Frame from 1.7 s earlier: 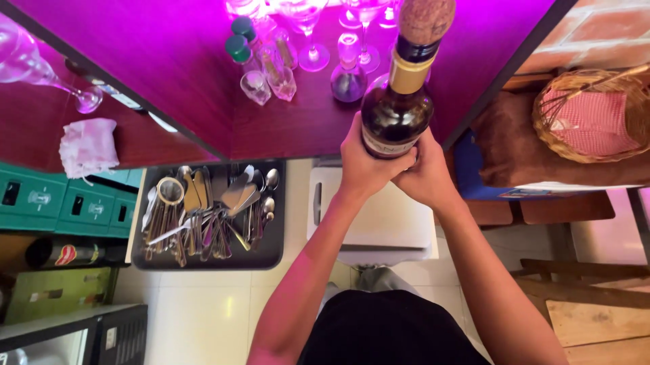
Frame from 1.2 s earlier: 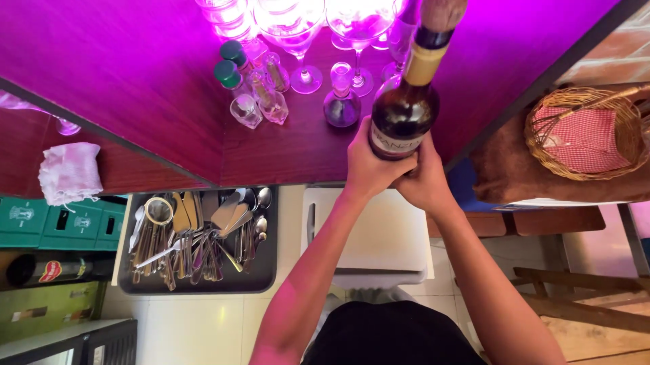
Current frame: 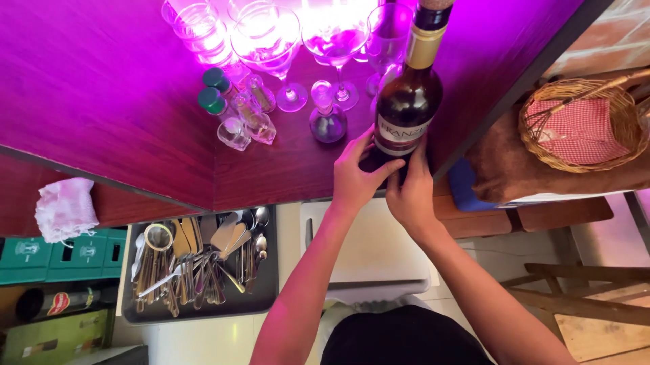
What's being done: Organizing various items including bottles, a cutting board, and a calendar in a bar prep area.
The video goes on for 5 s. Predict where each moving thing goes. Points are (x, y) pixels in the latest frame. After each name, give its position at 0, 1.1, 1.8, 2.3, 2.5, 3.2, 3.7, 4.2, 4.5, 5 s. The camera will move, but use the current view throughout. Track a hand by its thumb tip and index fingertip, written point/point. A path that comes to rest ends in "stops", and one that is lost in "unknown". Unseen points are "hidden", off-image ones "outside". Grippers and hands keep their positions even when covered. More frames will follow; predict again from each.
dark wine bottle with cork: (408, 99) (397, 136) stops
left hand: (401, 164)/(373, 125) (241, 304)/(227, 288) outside outside outside outside outside unknown
right hand: (395, 168)/(427, 131) (269, 310)/(254, 284) outside outside outside outside outside unknown

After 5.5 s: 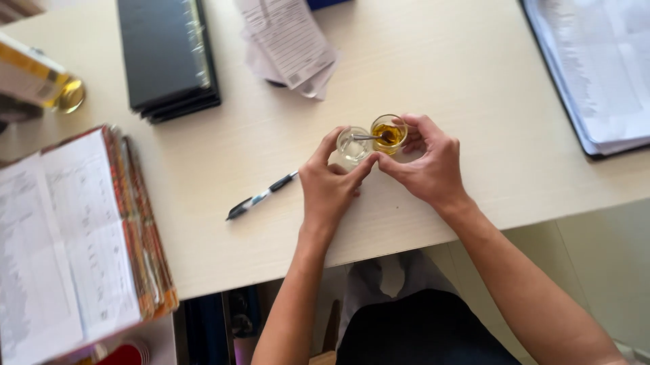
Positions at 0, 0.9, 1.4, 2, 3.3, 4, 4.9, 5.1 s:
clear shot glass: (353, 145) outside outside outside outside outside hidden hidden
shot glass of amber liquid with a small spoon: (388, 135) outside outside outside outside outside hidden hidden
left hand: (376, 158)/(348, 126) outside outside outside outside outside outside outside
right hand: (376, 153)/(395, 119) outside outside outside outside outside outside outside

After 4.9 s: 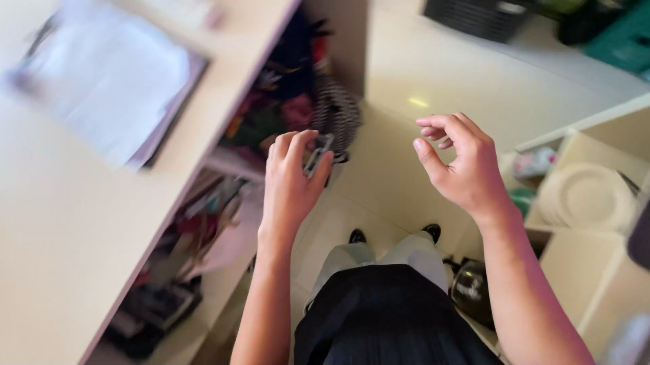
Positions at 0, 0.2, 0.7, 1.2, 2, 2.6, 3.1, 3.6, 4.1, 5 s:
black and white pen: hidden outside outside outside outside outside outside outside outside (545, 237)
left hand: (327, 155)/(310, 132) (242, 191)/(218, 177) (133, 251)/(103, 253) (111, 264)/(84, 270) outside outside outside outside outside (517, 213)/(525, 203)
right hand: (420, 139)/(422, 123) (294, 160)/(288, 144) (164, 196)/(146, 183) (132, 218)/(110, 209) outside outside outside outside (21, 351)/outside (542, 246)/(558, 231)

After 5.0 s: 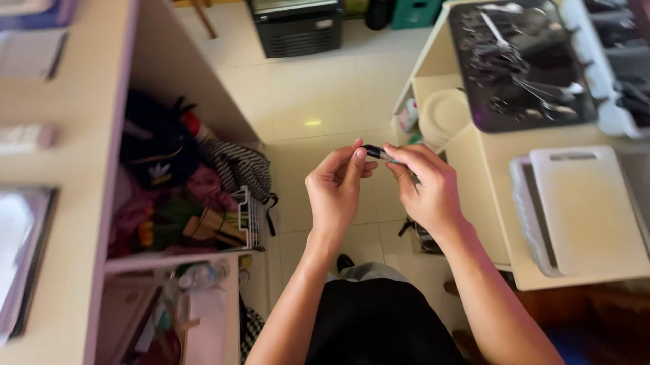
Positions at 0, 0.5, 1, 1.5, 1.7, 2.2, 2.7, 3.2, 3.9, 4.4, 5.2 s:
black and white pen: (386, 155) (441, 103) (495, 91) outside outside outside outside outside hidden hidden hidden
left hand: (361, 151)/(364, 142) (423, 97)/(424, 91) (482, 82)/(487, 78) (641, 137)/outside outside outside (608, 78)/(625, 68) (480, 68)/(485, 50) (261, 214)/(248, 195) outside (16, 317)/outside
right hand: (391, 162)/(387, 145) (445, 113)/(447, 93) (491, 101)/(504, 85) outside outside outside (641, 97)/(649, 83) (542, 65)/(542, 56) (311, 156)/(301, 150) (156, 277)/(135, 280) (54, 201)/(13, 188)

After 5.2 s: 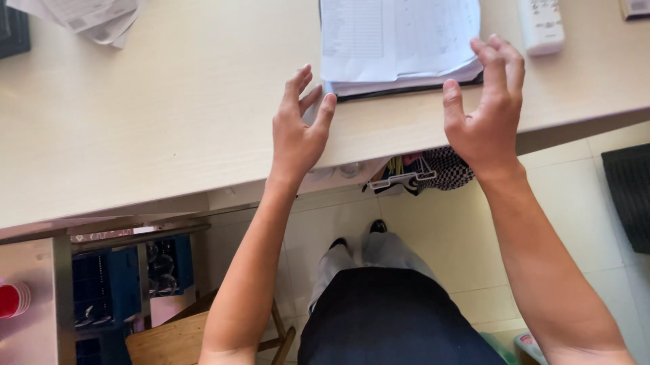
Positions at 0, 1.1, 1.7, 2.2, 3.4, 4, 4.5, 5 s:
black clipboard with printed sheets: (400, 39) (415, 0) stops
left hand: (334, 96)/(309, 65) (355, 93)/(349, 70) (207, 138)/(209, 121) (298, 156)/(296, 112) (318, 209)/(330, 137) (317, 202)/(327, 131) stops
right hand: (453, 87)/(470, 52) (438, 87)/(437, 61) (317, 118)/(312, 97) (354, 132)/(334, 96) (409, 196)/(361, 115) (406, 191)/(366, 117) (406, 187)/(365, 114) (404, 182)/(363, 110)

